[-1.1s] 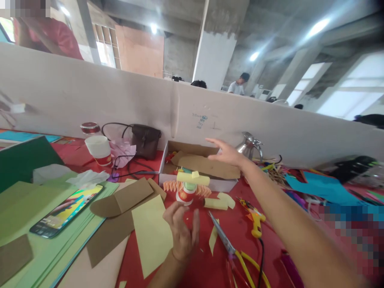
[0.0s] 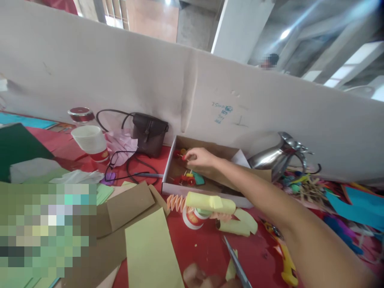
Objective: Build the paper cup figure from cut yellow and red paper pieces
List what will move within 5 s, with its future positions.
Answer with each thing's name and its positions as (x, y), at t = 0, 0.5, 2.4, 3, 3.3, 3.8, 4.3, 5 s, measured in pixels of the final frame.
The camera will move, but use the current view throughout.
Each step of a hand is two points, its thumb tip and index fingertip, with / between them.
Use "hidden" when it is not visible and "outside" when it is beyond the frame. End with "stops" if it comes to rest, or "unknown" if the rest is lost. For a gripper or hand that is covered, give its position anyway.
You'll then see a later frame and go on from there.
small red spinning top with wooden stick: (184, 157) (195, 166) (213, 149) (199, 240) outside outside outside outside
long brown cardboard sheet: (243, 176) (235, 174) (269, 221) stops
small yellow spinning top: (190, 174) hidden (212, 155) (206, 161) (203, 165) stops
right hand: (189, 166)/(185, 161) (198, 168)/(198, 170) (217, 151)/(216, 145) (212, 156)/(214, 148) (257, 251)/(246, 239) outside outside outside

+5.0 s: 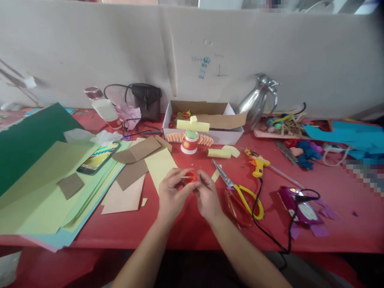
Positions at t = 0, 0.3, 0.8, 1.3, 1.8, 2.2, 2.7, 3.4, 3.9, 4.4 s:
small red spinning top with wooden stick: (191, 177) (189, 171) (189, 174) (186, 169) (187, 171) (189, 173) (184, 178) (184, 181) (184, 183) (179, 188)
left hand: (198, 183)/(195, 172) (192, 175)/(191, 169) (188, 176)/(189, 176) (189, 174)/(189, 176) (189, 176)/(191, 177) (190, 179)/(190, 187) (187, 181)/(188, 178) (184, 183)/(185, 193) (184, 188)/(183, 195) (181, 194)/(179, 203)
right hand: (193, 176)/(193, 184) (195, 173)/(193, 178) (195, 171)/(190, 167) (190, 174)/(189, 162) (188, 177)/(189, 164) (191, 177)/(191, 169) (190, 180)/(189, 174) (194, 185)/(186, 184) (193, 180)/(190, 187) (200, 171)/(196, 179)

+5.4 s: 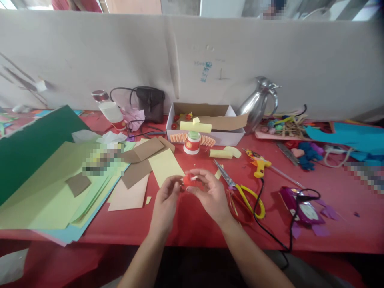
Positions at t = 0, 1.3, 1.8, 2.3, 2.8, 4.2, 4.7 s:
small red spinning top with wooden stick: (188, 181) (179, 169) (179, 169) (179, 174) (176, 171) (180, 177) (182, 175)
scissors with yellow and red handles: (232, 185) (235, 188) (247, 180) (200, 184) (195, 183) (198, 198) (199, 197)
left hand: (181, 182)/(184, 179) (178, 171)/(176, 167) (181, 173)/(178, 167) (183, 178)/(180, 176) (180, 175)/(180, 172) (186, 177)/(186, 184) (189, 175)/(187, 181)
right hand: (187, 187)/(191, 173) (247, 205)/(240, 188) (245, 195)/(248, 176) (196, 200)/(202, 180) (200, 197)/(195, 179) (200, 222)/(187, 198) (201, 220)/(188, 199)

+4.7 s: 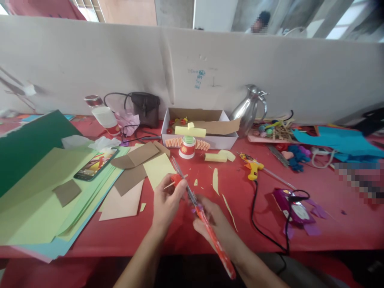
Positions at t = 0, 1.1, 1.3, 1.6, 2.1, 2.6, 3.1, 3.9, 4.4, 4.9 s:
small red spinning top with wooden stick: (177, 180) (177, 180) (176, 180) (176, 182) (176, 185) (176, 187) (169, 170) (205, 122) (190, 114) (189, 116)
scissors with yellow and red handles: (195, 202) (195, 202) (195, 203) (196, 199) (196, 203) (199, 198) (213, 182) stops
left hand: (185, 180)/(183, 186) (184, 177)/(183, 187) (182, 179)/(182, 187) (174, 176)/(184, 179) (177, 177)/(182, 188) (168, 175)/(174, 181) (163, 168)/(165, 166) (185, 154)/(185, 156) (191, 132)/(187, 124) (191, 130)/(188, 129)
right hand: (197, 226)/(184, 204) (197, 224)/(187, 207) (197, 225)/(188, 209) (202, 223)/(192, 207) (202, 228)/(189, 209) (198, 219)/(197, 198) (218, 191)/(213, 178) (208, 119)/(206, 119) (190, 107)/(189, 110) (191, 110)/(189, 113)

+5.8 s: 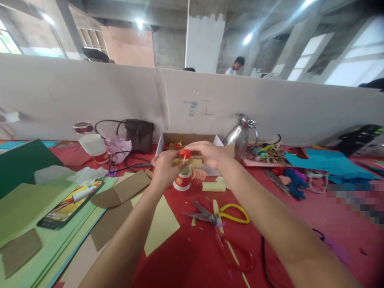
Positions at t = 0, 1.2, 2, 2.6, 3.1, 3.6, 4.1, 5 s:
paper cup figure with yellow roll and orange arms: (184, 176) (183, 176) (183, 176) (185, 176) (189, 176) (194, 173) (189, 175) (181, 175)
small red spinning top with wooden stick: (185, 154) (186, 150) (187, 149) (191, 145) (178, 187) (173, 204) (178, 210) (178, 210)
left hand: (188, 159)/(185, 157) (185, 160)/(184, 156) (181, 173)/(170, 151) (164, 172)/(158, 166) (177, 192)/(179, 179) (181, 205)/(181, 201) (192, 184)/(185, 181) (188, 183)/(179, 182)
right hand: (185, 148)/(185, 150) (192, 161)/(183, 158) (193, 157)/(189, 154) (198, 153)/(192, 149) (189, 195)/(183, 191) (208, 156)/(207, 151) (198, 161)/(201, 152) (185, 171)/(180, 160)

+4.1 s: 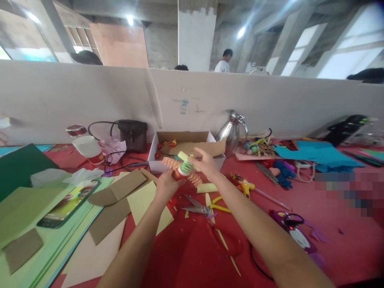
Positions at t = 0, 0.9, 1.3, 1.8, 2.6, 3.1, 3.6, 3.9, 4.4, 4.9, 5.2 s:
paper cup figure with yellow roll and orange arms: (181, 171) (174, 172) (173, 173) (174, 173) stops
right hand: (189, 158)/(193, 148) (177, 168)/(172, 157) (179, 167)/(171, 158) (178, 166)/(169, 158) (178, 165)/(177, 151) (180, 165)/(179, 148) (180, 165)/(180, 149) (180, 164)/(179, 149) (180, 165)/(180, 147) stops

